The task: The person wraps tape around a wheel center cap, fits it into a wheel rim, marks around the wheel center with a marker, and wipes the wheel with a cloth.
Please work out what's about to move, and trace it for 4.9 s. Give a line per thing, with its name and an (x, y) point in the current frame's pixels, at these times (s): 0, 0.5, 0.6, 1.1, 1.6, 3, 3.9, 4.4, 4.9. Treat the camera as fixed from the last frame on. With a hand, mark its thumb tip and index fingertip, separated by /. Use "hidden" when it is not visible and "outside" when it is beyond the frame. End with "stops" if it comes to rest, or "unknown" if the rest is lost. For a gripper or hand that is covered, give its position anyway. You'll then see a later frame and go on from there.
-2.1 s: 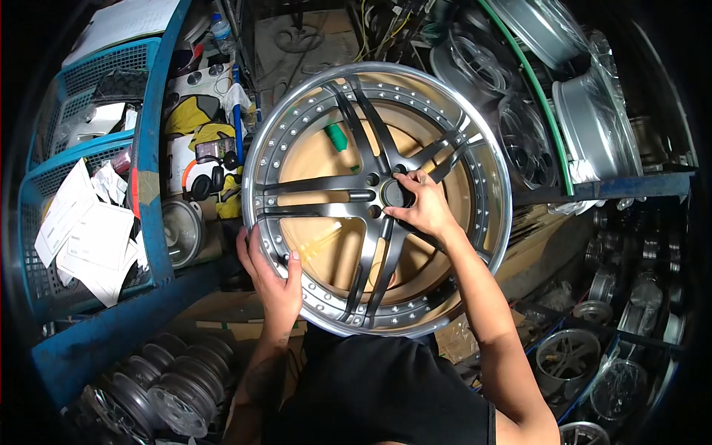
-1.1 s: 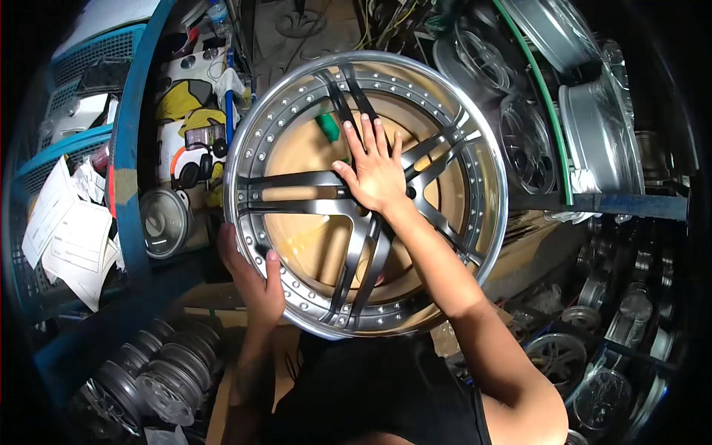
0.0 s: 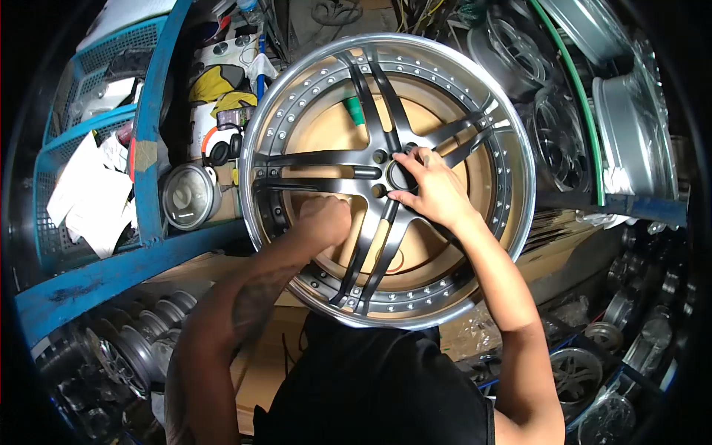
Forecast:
round black wheel center cap with yellowish tape: (403, 176) (406, 175) (427, 163) (473, 180) (447, 260) (350, 282) (372, 293) (370, 295) (372, 303)
left hand: (340, 220)/(336, 220) (341, 224)/(334, 224) (343, 226)/(335, 226) (343, 241)/(334, 240) (401, 264)/(397, 235) (344, 282)/(345, 240) (358, 283)/(348, 277) (356, 292)/(352, 291) (363, 306)/(353, 300)
right hand: (395, 196)/(399, 156) (399, 187)/(405, 154) (413, 176)/(426, 144) (505, 192)/(460, 143) (504, 255)/(436, 210) (377, 293)/(351, 240) (391, 285)/(357, 261) (380, 287)/(355, 263) (378, 298)/(355, 268)

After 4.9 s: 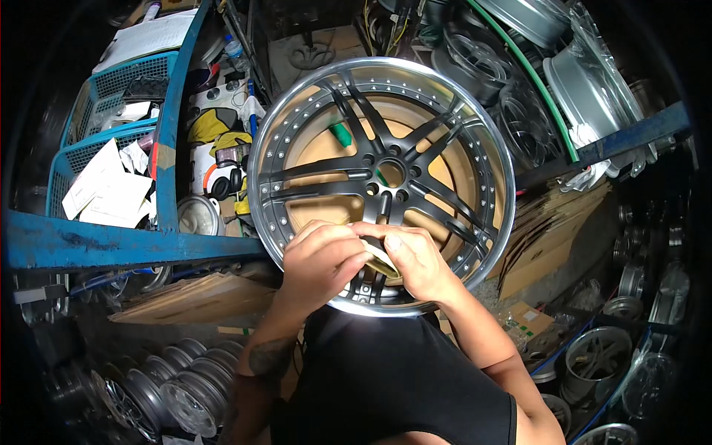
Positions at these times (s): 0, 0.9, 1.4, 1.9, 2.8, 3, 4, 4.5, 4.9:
round black wheel center cap with yellowish tape: (379, 257) (374, 262) (387, 255) (461, 235) (437, 224) (444, 219) (494, 221) (506, 198) (501, 196)
left hand: (372, 259)/(362, 250) (363, 249)/(351, 241) (381, 268)/(380, 262) unknown
right hand: (384, 238)/(359, 229) (389, 249)/(359, 231) (408, 245)/(378, 226) (486, 225)/(455, 209) (458, 209)/(427, 201) (466, 203)/(433, 195) (519, 210)/(482, 200) (534, 186)/(488, 195) (526, 183)/(483, 195)

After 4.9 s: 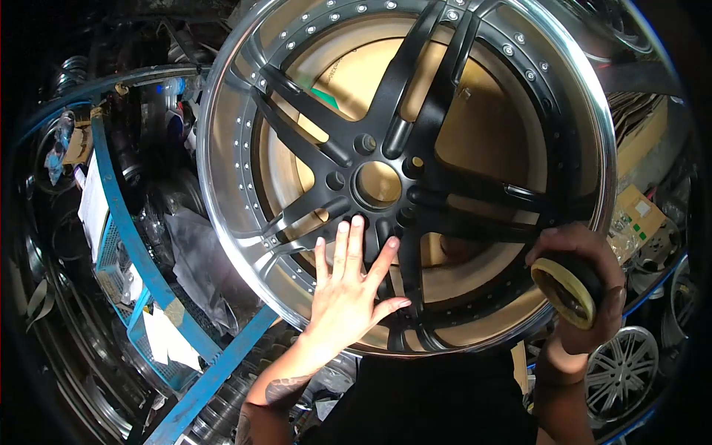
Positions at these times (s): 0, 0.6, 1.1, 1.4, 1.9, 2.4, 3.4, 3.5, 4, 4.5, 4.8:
round black wheel center cap with yellowish tape: (567, 289) (547, 293) (528, 296) (530, 288) (518, 312) (367, 396) (270, 407) (250, 414) (233, 393) hidden hidden
left hand: (407, 303)/(394, 240) (422, 299)/(418, 240) (416, 285)/(408, 230) (412, 286)/(403, 234) (425, 284)/(396, 220) (354, 397)/(398, 325) (272, 401)/(260, 402) (252, 407)/(241, 412) (231, 382)/(223, 385) (225, 371)/(220, 377) (214, 353)/(209, 365)
right hand: (631, 296)/(542, 240) (615, 310)/(522, 232) (573, 322)/(508, 239) (571, 306)/(509, 231) (541, 341)/(507, 246) (377, 405)/(346, 373) (328, 223)/(300, 183) (329, 210)/(302, 173) (393, 171)/(385, 152) (400, 228)/(397, 153) (400, 227)/(399, 150)

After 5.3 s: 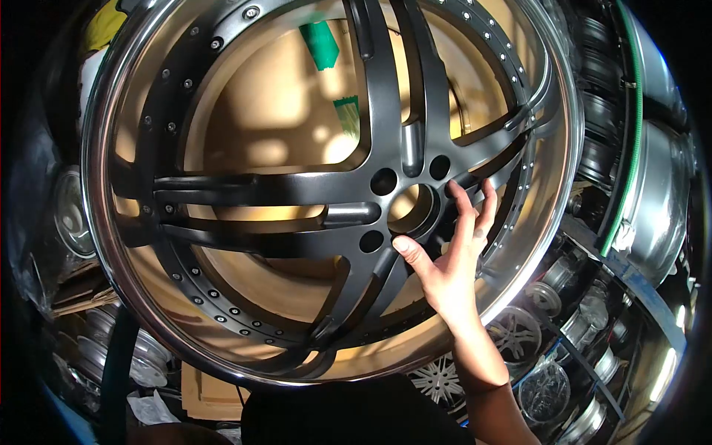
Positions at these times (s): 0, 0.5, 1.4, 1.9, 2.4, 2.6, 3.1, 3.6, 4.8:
right hand: (395, 240)/(456, 183) (404, 249)/(454, 182) (404, 249)/(452, 183) (405, 242)/(464, 184) (501, 192)/(504, 152) unknown

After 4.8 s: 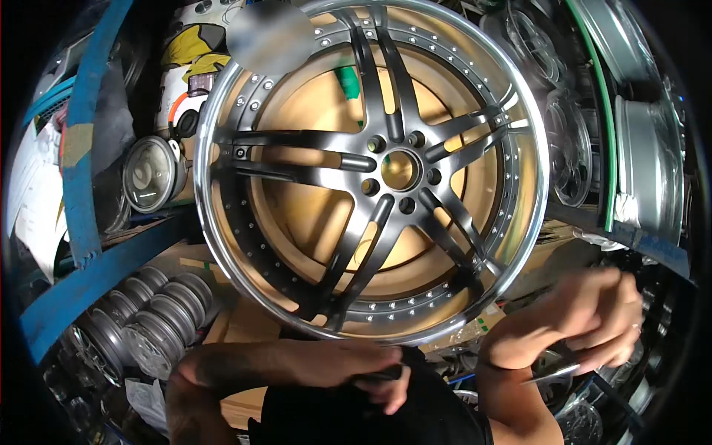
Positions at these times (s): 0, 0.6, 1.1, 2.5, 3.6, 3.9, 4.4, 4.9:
round black wheel center cap with yellowish tape: (378, 376) (233, 323) (212, 312) hidden hidden hidden hidden hidden
black permanent marker: (560, 372) (380, 188) (376, 183) (433, 212) (431, 211) (435, 212) (435, 210) (443, 206)
left hand: (399, 349)/(384, 404) (183, 297)/(226, 344) (158, 276)/(192, 314) (169, 295)/(203, 319) (171, 304)/(203, 326) (171, 310)/(203, 326) (170, 313)/(202, 326) (176, 297)/(212, 326)
right hand: (582, 377)/(555, 373) (381, 166)/(360, 187) (385, 162)/(370, 181) (416, 216)/(430, 202) (416, 213)/(430, 202) (420, 213)/(432, 202) (421, 210)/(435, 201) (431, 211)/(444, 200)

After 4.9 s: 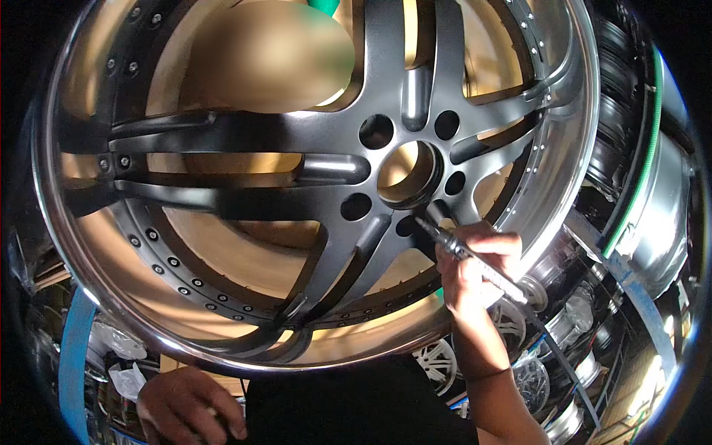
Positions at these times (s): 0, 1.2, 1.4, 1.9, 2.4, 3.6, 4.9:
black permanent marker: (471, 259) outside outside outside outside outside outside
left hand: outside outside/(298, 442) outside/(292, 444) outside/(305, 440) outside/(302, 443) outside outside
right hand: (454, 268)/(472, 242) (383, 281)/(403, 228) (398, 294)/(429, 246) (380, 279)/(404, 229) (395, 302)/(407, 265) (338, 338)/(356, 281) (581, 332)/(587, 322)

